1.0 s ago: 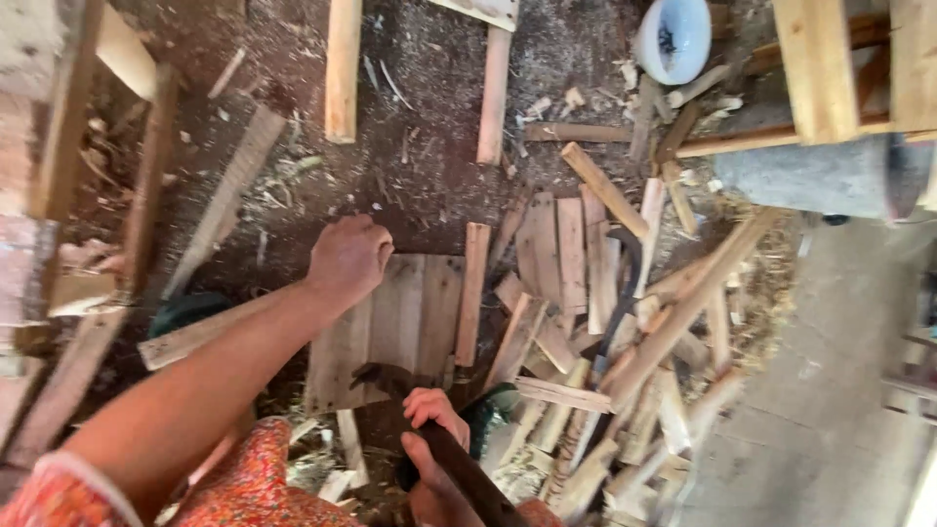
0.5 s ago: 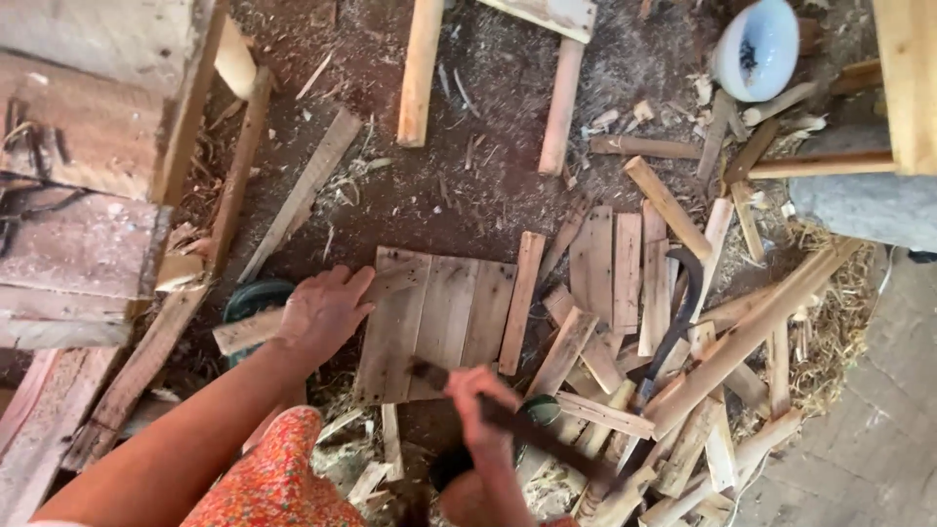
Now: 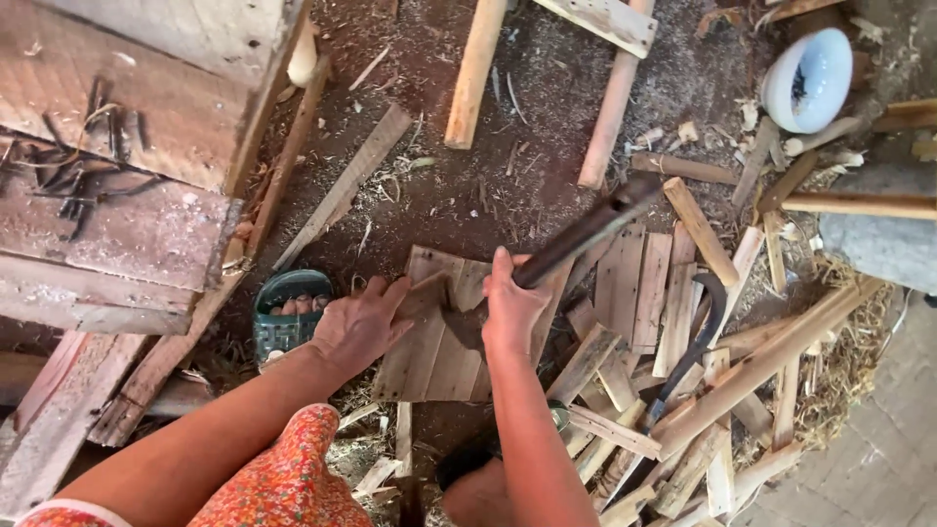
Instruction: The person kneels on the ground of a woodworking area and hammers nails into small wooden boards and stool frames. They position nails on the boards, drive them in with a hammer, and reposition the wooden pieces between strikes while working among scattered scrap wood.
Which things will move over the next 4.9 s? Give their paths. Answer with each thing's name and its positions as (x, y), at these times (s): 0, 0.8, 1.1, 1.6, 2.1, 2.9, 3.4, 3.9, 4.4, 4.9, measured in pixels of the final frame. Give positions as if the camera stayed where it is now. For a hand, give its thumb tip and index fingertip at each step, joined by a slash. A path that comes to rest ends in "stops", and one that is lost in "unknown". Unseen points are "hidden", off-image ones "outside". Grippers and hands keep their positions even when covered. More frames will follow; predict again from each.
dark claw hammer: (534, 268) (486, 238) (492, 232) (525, 234) (536, 368) (548, 361) (547, 364) (562, 382) (538, 337) (588, 423)
wooden slat with nail holes: (366, 325) (371, 319) (368, 323) (363, 326) (371, 307) (373, 258) (403, 236) stops
left hand: (410, 319)/(405, 279) (409, 321)/(391, 290) (406, 321)/(390, 291) (402, 318)/(387, 293) (405, 262)/(401, 234) (372, 172)/(415, 212) (435, 346)/(455, 337) (427, 358)/(428, 367) (212, 294)/(204, 264) unknown
right hand: (507, 251)/(506, 271) (432, 243)/(445, 263) (449, 222)/(452, 243) (478, 224)/(488, 232) (539, 341)/(542, 361) (545, 341)/(551, 359) (530, 358)/(542, 355) (526, 373)/(542, 366) (495, 365)/(496, 348) (585, 441)/(580, 425)

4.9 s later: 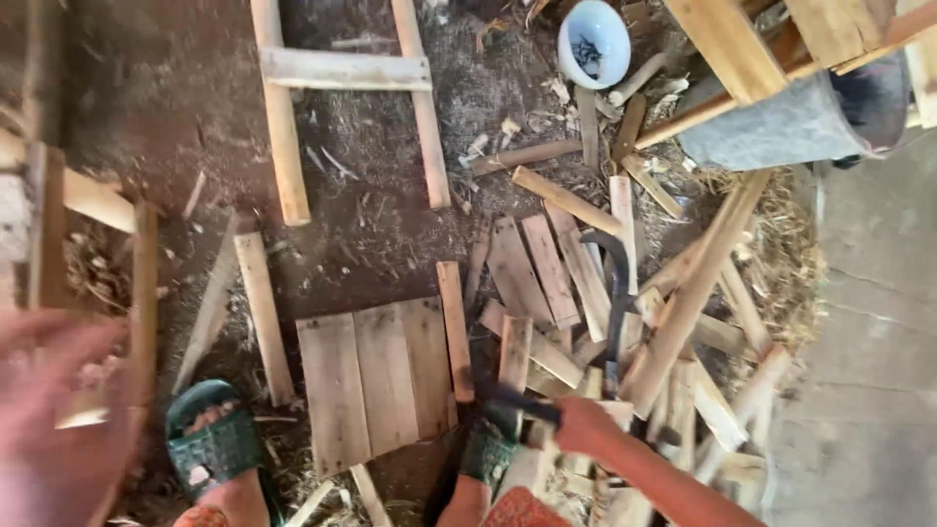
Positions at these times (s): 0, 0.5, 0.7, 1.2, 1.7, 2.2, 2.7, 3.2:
dark claw hammer: (564, 417) (551, 390) (547, 380) stops
wooden slat with nail holes: (263, 318) (263, 318) (263, 318) (263, 318) (291, 330) (305, 320) (309, 309) (357, 335)
short reddish wooden slat: (455, 331) (455, 331) (466, 324) (478, 343) (484, 335) (472, 332) (471, 334) (481, 335)
right hand: (553, 434)/(547, 421) (535, 349)/(529, 319) (471, 349)/(469, 313) (488, 352)/(485, 316) (488, 354)/(493, 320) (459, 391)/(449, 356) (476, 390)/(473, 351) (425, 429)/(402, 403)

